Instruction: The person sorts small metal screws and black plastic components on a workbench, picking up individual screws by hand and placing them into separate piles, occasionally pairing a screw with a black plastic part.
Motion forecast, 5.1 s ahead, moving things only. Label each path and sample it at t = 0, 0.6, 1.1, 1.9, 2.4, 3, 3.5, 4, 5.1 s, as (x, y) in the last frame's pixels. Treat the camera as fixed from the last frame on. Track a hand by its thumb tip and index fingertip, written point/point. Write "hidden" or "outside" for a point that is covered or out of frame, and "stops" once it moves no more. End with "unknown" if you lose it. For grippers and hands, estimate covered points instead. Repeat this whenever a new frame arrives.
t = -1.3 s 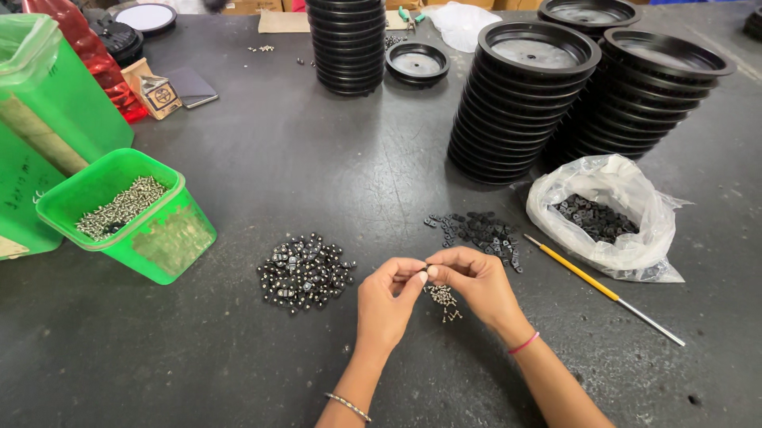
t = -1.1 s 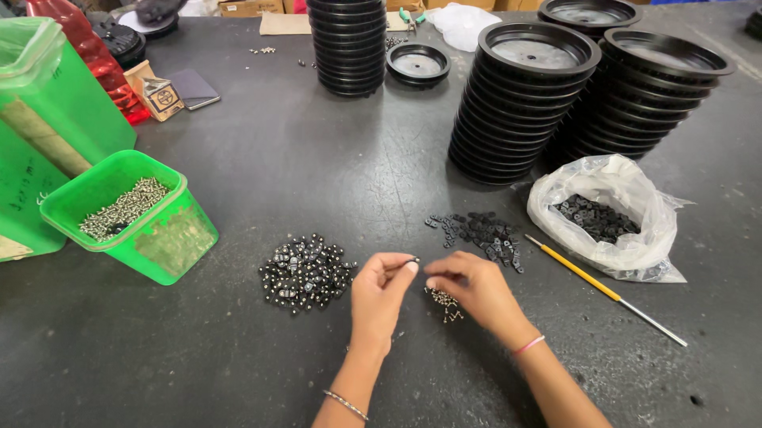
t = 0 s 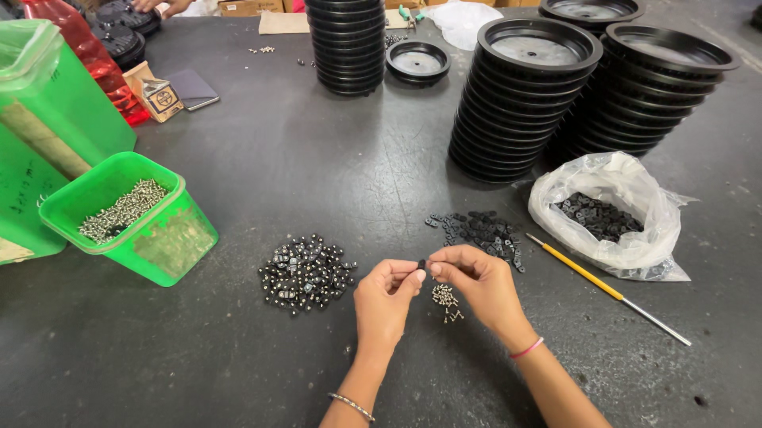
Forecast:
small black plastic part: hidden hidden hidden hidden hidden hidden (452, 274) (451, 278) (419, 270)
left hand: (421, 273)/(417, 267) (426, 277)/(425, 271) (426, 281)/(423, 274) (340, 266)/(335, 258) (385, 269)/(382, 260) (409, 280)/(407, 273) (413, 282)/(411, 275) (416, 284)/(414, 277) (418, 275)/(412, 269)
right hand: (439, 269)/(435, 260) (441, 274)/(437, 263) (433, 278)/(431, 274) (482, 258)/(475, 238) (476, 276)/(480, 264) (462, 276)/(465, 268) (460, 277)/(452, 267) (459, 284)/(457, 272) (450, 283)/(446, 273)

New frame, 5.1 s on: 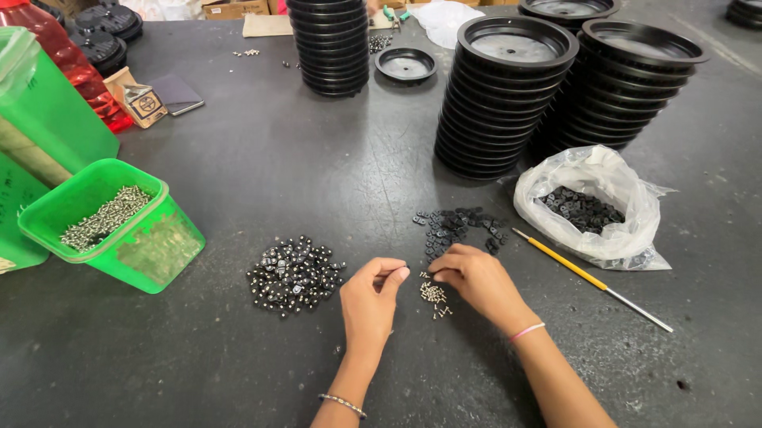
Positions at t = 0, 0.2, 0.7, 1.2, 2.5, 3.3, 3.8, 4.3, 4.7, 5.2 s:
small black plastic part: hidden hidden hidden hidden hidden hidden hidden hidden (437, 253) (406, 271)
small metal screw: hidden (421, 279) (424, 260) (414, 269) (398, 262) hidden hidden hidden hidden hidden
left hand: (405, 270)/(400, 264) (403, 269)/(398, 263) (401, 272)/(399, 262) (408, 274)/(405, 267) (394, 266)/(394, 252) (408, 272)/(407, 266) (414, 275)/(414, 269) (294, 269)/(289, 262) (354, 269)/(345, 259) (400, 275)/(395, 269)
right hand: (438, 276)/(433, 267) (429, 280)/(428, 272) (433, 266)/(428, 254) (422, 272)/(420, 266) (422, 276)/(420, 270) (419, 267)/(420, 260) (426, 269)/(420, 262) (474, 240)/(471, 227) (443, 258)/(442, 249) (420, 274)/(414, 265)

